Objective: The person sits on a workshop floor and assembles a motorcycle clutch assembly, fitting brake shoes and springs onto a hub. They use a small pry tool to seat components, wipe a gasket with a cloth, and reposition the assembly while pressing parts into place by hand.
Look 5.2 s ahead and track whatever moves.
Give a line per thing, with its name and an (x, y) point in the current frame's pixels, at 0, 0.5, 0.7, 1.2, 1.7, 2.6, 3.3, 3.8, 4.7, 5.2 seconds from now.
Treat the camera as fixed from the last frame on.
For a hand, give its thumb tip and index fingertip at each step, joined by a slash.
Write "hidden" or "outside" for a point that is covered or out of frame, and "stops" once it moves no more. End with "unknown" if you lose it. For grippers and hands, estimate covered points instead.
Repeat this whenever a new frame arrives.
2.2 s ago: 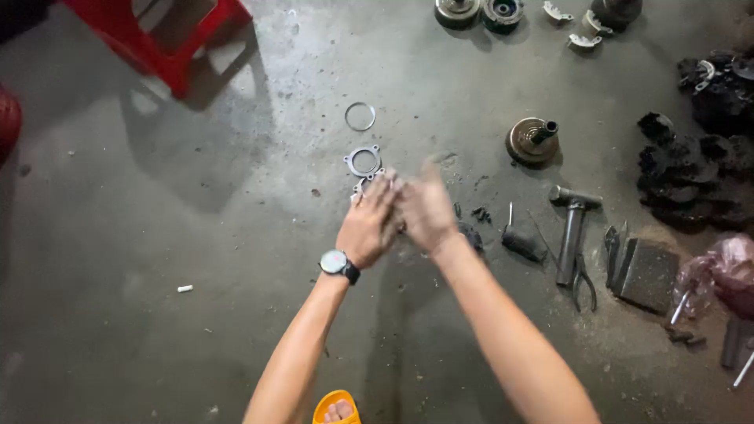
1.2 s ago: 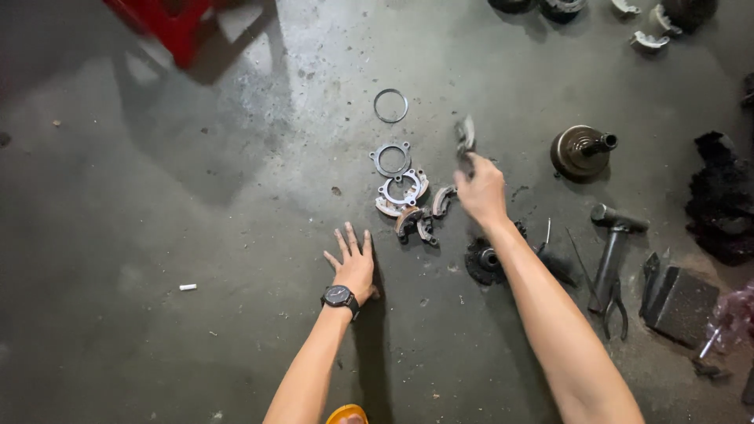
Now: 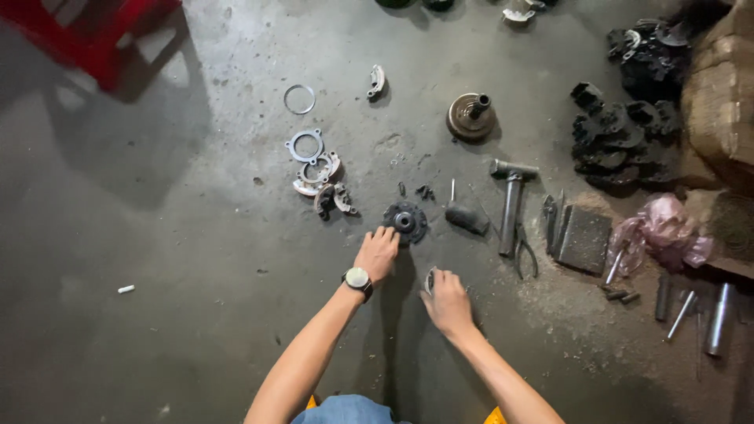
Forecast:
curved silver brake shoe: (430, 280) (423, 244) (421, 243) (398, 270) (393, 264) (425, 233) (414, 259) (407, 254) (406, 249) (409, 255)
curved silver brake shoe: (305, 187) (305, 187) (305, 187) (305, 187) (315, 198) (394, 254) (361, 222) stops
curved silver brake shoe: (330, 164) (330, 164) (330, 164) (330, 164) (330, 164) (330, 164) (330, 164) (322, 162) (363, 182) (371, 206)
three-eared metal gasket ring: (316, 170) (316, 170) (316, 170) (316, 170) (316, 170) (316, 170) (316, 170) (318, 164) (290, 161) (290, 161)
left hand: (392, 248)/(398, 229) (384, 250)/(384, 244) (382, 248)/(383, 243) (295, 191)/(292, 180) (312, 217)/(309, 198) (403, 282)/(413, 263) (324, 229)/(321, 207) (317, 186)/(319, 171) (365, 190)/(367, 191) (374, 253)/(379, 211)
right hand: (423, 293)/(434, 272) (419, 254)/(422, 228) (416, 258)/(420, 232) (412, 265)/(411, 253) (397, 271)/(396, 264) (425, 242)/(427, 214) (406, 269)/(408, 246) (401, 264)/(402, 249) (406, 236)/(409, 217) (419, 266)/(425, 253)

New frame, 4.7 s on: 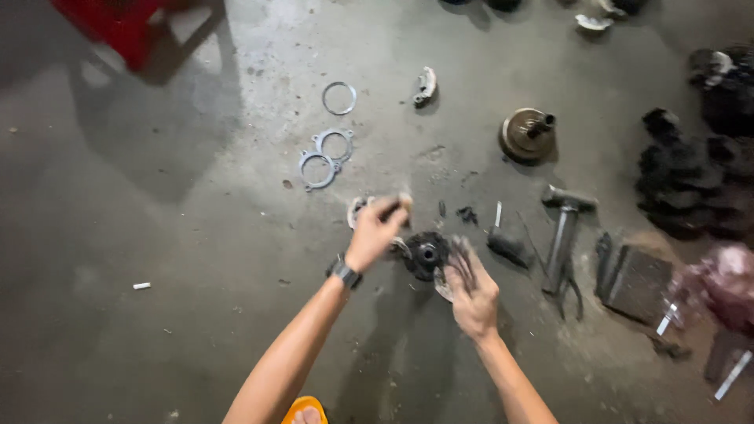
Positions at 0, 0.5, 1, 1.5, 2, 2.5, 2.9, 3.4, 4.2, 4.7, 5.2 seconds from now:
black round clutch hub plate: (426, 254) (433, 249) (432, 247) (427, 263) (426, 265) (424, 264) (424, 263) (423, 262) (425, 267) (434, 269) (433, 272)
curved silver brake shoe: (443, 285) (441, 282) (446, 276) (452, 270) (448, 271) (463, 274) (463, 274) (434, 247) (434, 250) hidden hidden
curved silver brake shoe: (398, 246) (398, 246) (398, 246) (405, 229) (401, 231) (400, 231) (400, 231) (400, 231) (400, 231) (398, 237) hidden
curved silver brake shoe: (403, 206) (409, 234) (416, 261) (422, 287) hidden hidden hidden hidden hidden (408, 315) (463, 309)
left hand: (402, 209)/(402, 209) (402, 275)/(412, 232) (427, 266)/(423, 259) (412, 290)/(406, 279) (417, 293)/(413, 273) (423, 290)/(416, 259) (415, 284)/(416, 258) (417, 286)/(419, 260) (417, 287)/(420, 262) (432, 273)/(447, 243) (420, 287)/(417, 249)
right hand: (445, 270)/(451, 248) (451, 295)/(458, 282) (451, 248)/(449, 223) (451, 280)/(453, 254) (447, 278)/(452, 255) (508, 162)/(505, 150) (504, 169)/(508, 160) (431, 254)/(431, 245) (485, 245)/(494, 229) (492, 231)/(497, 221) (479, 234)/(485, 227)

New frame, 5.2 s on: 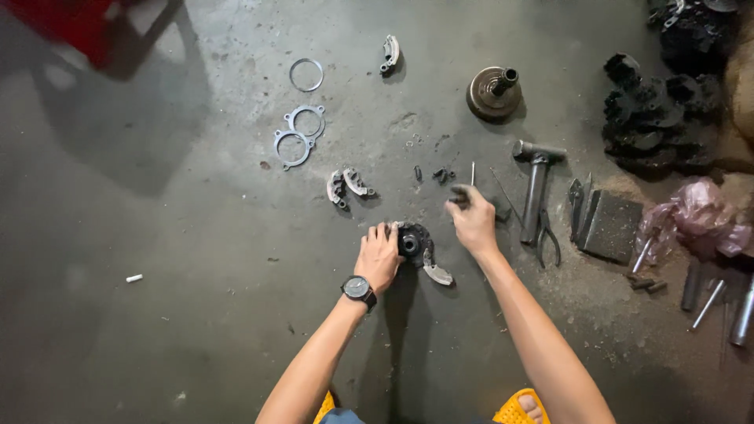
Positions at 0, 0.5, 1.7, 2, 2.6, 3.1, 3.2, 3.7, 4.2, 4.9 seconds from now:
curved silver brake shoe: (437, 273) (435, 273) (435, 273) (432, 276) (428, 282) (424, 288) (432, 280) (438, 267) stops
left hand: (398, 260)/(393, 224) (393, 251)/(391, 226) (394, 251)/(392, 225) (394, 248)/(392, 224) (406, 251)/(385, 223) (391, 266)/(414, 227) (394, 272)/(404, 222) (407, 274)/(401, 221) (407, 271)/(400, 221) (404, 267)/(401, 222)
right hand: (449, 203)/(454, 196) (426, 237)/(426, 228) (424, 238)/(427, 230) (424, 253)/(431, 229) (436, 223)/(435, 194) (452, 185)/(449, 171) (448, 186)/(447, 174) (432, 233)/(433, 224) (425, 234)/(427, 230) (426, 237)/(428, 229)

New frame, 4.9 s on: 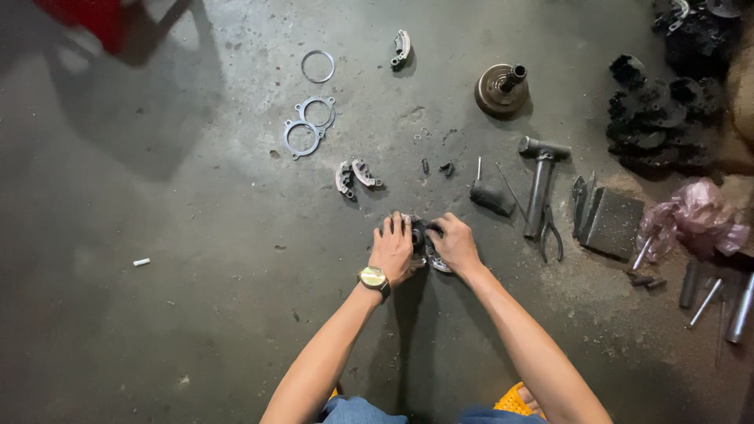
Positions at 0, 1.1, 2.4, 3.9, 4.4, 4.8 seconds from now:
black round clutch hub plate: (417, 238) (441, 241) (425, 250) (425, 250) (405, 227) (405, 232)
curved silver brake shoe: (438, 261) (469, 231) hidden hidden hidden hidden
left hand: (406, 262)/(404, 216) (447, 277)/(429, 206) (443, 303)/(411, 202) (438, 300)/(423, 219) (408, 256)/(426, 215) (409, 261)/(429, 217)
right hand: (429, 233)/(431, 224) (466, 218)/(446, 217) (443, 286)/(430, 219) (429, 285)/(430, 215) (458, 222)/(462, 210) (447, 182)/(459, 178)

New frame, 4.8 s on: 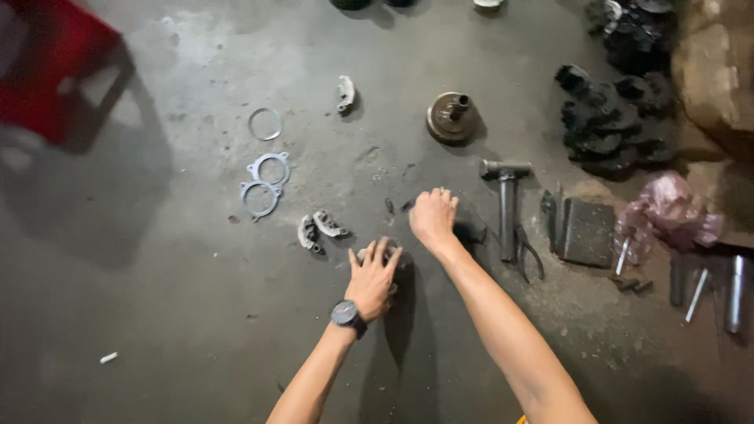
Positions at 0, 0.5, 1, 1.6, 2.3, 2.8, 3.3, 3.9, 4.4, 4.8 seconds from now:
dark-handled pointed pliers: (548, 217) (548, 217) (542, 192) (388, 297) (378, 300) (377, 301) (381, 301) (387, 298) (385, 298) (379, 299)
left hand: (388, 297)/(401, 249) (383, 242)/(388, 238) (328, 254)/(338, 244) (338, 266)/(343, 249) (355, 276)/(357, 263) (355, 287)/(361, 272) (357, 288)/(359, 275) (346, 278)/(351, 262) (346, 269)/(345, 255) (346, 268)/(353, 254)
right hand: (415, 209)/(427, 203) (456, 219)/(460, 218) (537, 199)/(549, 193) (392, 294)/(388, 304) (380, 305)/(386, 304) (378, 306)/(388, 308) (379, 311)/(387, 321) (386, 303)/(392, 320) (384, 298)/(387, 316) (381, 304)/(386, 315)

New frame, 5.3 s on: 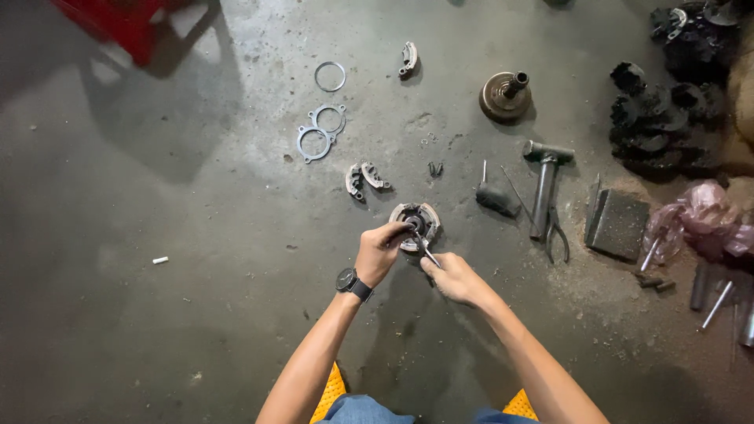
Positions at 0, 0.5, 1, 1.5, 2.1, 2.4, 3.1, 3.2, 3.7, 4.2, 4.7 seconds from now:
dark-handled pointed pliers: (428, 253) (426, 254) (427, 256) (438, 251) (457, 241) (460, 230) (449, 209) (449, 205) (460, 253) (496, 227) (472, 229)
small dark coil spring: (431, 170) (431, 170) (431, 170) (431, 170) (431, 170) (431, 170) (431, 170) (431, 170) (431, 170) (410, 176) (390, 210)
left hand: (406, 234)/(409, 223) (408, 239)/(412, 229) (411, 236)/(415, 226) (406, 235)/(404, 225) (416, 257)/(416, 246) (419, 245)/(416, 234) (415, 246)/(418, 233) (405, 249)/(402, 233) (417, 181)/(405, 167) (403, 191)/(402, 180) (390, 210)/(388, 197)
right hand: (422, 262)/(430, 275) (420, 262)/(428, 275) (414, 273)/(426, 281) (430, 259)/(426, 266) (449, 250)/(450, 247) (452, 227)/(453, 220) (431, 199)/(436, 203) (439, 202)/(442, 208) (452, 245)/(452, 244) (502, 237)/(497, 232) (446, 229)/(441, 217)

